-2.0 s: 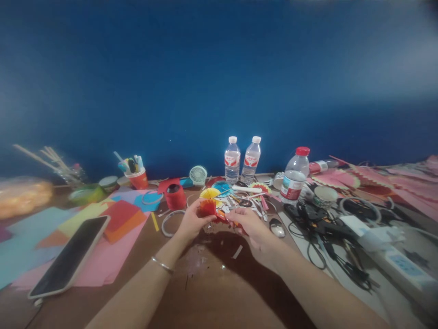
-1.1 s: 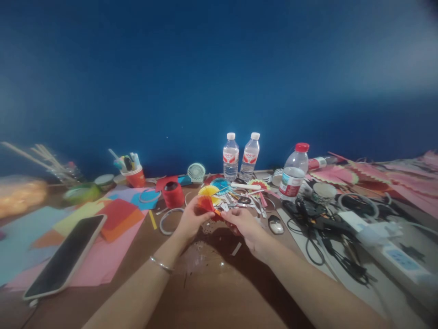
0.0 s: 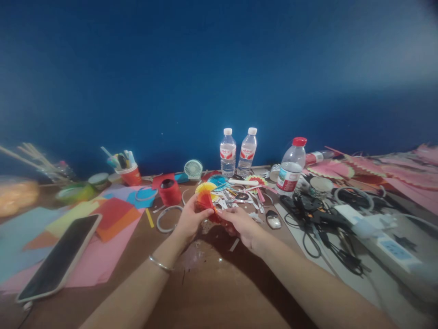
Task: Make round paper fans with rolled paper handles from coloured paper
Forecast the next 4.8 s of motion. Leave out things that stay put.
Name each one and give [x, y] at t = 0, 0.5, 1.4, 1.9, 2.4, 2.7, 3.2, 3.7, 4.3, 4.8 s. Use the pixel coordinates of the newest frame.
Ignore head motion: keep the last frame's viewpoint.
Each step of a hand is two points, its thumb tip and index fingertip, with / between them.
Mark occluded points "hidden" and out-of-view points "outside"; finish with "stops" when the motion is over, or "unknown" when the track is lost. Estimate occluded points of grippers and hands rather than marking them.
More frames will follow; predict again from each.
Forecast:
red pleated paper fan: [207, 204] [207, 203] [208, 203] [206, 202] [205, 201] [213, 201] [215, 203] [218, 206] [221, 213] [220, 213]
left hand: [214, 210]/[209, 194] [215, 209]/[208, 196] [216, 208]/[211, 198] [212, 207]/[210, 202] [210, 206]/[206, 196] [209, 206]/[196, 188] [213, 212]/[214, 198] [213, 211]/[217, 205] [216, 215]/[221, 209] [214, 213]/[217, 208]
right hand: [217, 210]/[222, 218] [217, 210]/[221, 219] [217, 209]/[216, 220] [213, 218]/[217, 222] [215, 215]/[217, 219] [221, 212]/[223, 215] [224, 215]/[222, 216] [224, 214]/[220, 211] [217, 221]/[221, 207] [219, 219]/[220, 207]

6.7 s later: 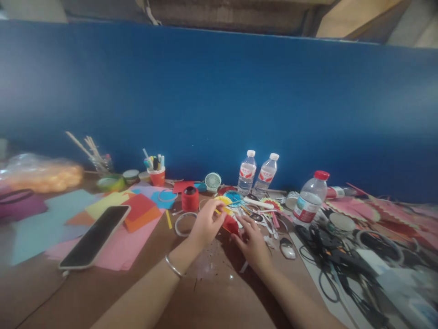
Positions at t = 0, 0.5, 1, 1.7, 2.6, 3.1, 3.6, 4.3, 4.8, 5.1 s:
orange paper sheet: [144, 217] [145, 215] [147, 214] [226, 261] [217, 267] [216, 269] [217, 269] stops
right hand: [236, 233]/[236, 217] [243, 232]/[236, 226] [234, 239]/[229, 240] [243, 233]/[235, 230] [232, 254]/[230, 251] [229, 252]/[221, 251] [229, 251]/[221, 248] [225, 254]/[220, 250] [225, 253]/[220, 250] [231, 251]/[222, 250]

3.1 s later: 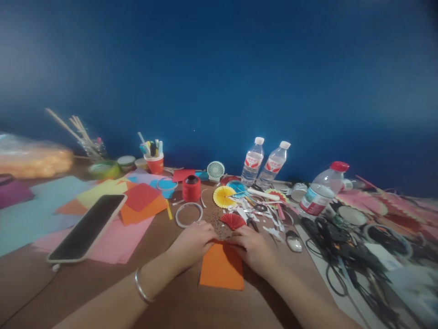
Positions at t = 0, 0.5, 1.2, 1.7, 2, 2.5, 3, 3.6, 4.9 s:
orange paper sheet: [222, 266] [223, 265] [223, 263] [223, 261] [224, 262] [226, 263] [226, 261] [224, 250] [229, 265]
right hand: [233, 245]/[225, 243] [233, 244]/[225, 241] [229, 247]/[224, 243] [229, 246]/[224, 243] [236, 244]/[226, 243] [251, 247]/[242, 249] [235, 242]/[232, 242] [239, 225]/[235, 230] [229, 240]/[229, 244]

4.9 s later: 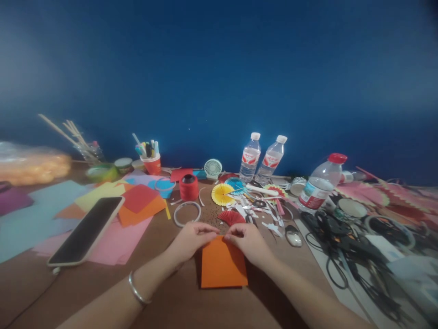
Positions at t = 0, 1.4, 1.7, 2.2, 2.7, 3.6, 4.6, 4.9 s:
left hand: [216, 234]/[219, 234] [213, 237]/[214, 243] [208, 235]/[211, 241] [207, 236]/[210, 240] [205, 249]/[209, 246] [206, 255]/[196, 250] [205, 254]/[213, 249] [206, 254]/[206, 253]
right hand: [226, 238]/[226, 242] [228, 238]/[226, 241] [235, 237]/[229, 240] [235, 238]/[227, 240] [233, 242]/[226, 243] [233, 244]/[237, 245] [232, 247]/[223, 243] [231, 246]/[232, 247]

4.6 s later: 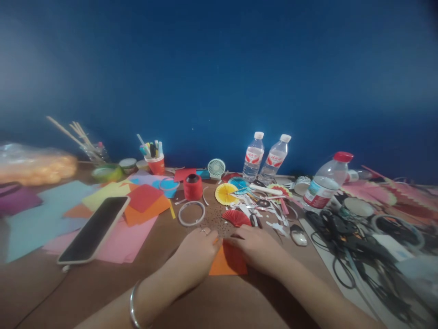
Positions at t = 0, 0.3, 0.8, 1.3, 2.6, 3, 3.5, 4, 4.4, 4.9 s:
orange paper sheet: [227, 259] [227, 257] [225, 257] [227, 260] [225, 262] [226, 259] [225, 261] [226, 262] [227, 263] [225, 248]
left hand: [211, 251]/[218, 247] [212, 252]/[212, 251] [215, 239]/[219, 240] [211, 252]/[217, 253] [209, 257]/[219, 256] [207, 252]/[206, 258] [216, 245]/[220, 248] [213, 256]/[218, 260] [222, 251]/[218, 254] [218, 237]/[219, 240]
right hand: [237, 245]/[228, 241] [237, 244]/[237, 245] [236, 239]/[234, 241] [236, 246]/[229, 245] [235, 255]/[229, 250] [246, 249]/[253, 253] [236, 247]/[230, 250] [239, 254]/[241, 257] [239, 250]/[238, 251] [255, 215]/[259, 199]

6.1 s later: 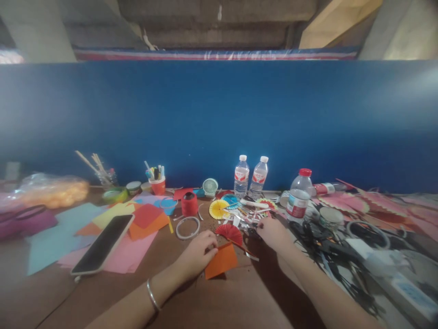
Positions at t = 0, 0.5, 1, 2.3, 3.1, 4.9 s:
orange paper sheet: [221, 260] [223, 247] [219, 241] [216, 230] [219, 237] [220, 233]
left hand: [215, 249]/[218, 252] [217, 242]/[219, 243] [216, 240]/[215, 235] [208, 227]/[203, 220] [211, 233]/[211, 229] [211, 232]/[209, 229]
right hand: [261, 229]/[260, 233] [263, 222]/[261, 220] [235, 235]/[230, 232] [223, 247]/[223, 248] [265, 203]/[264, 205] [252, 218]/[252, 229]

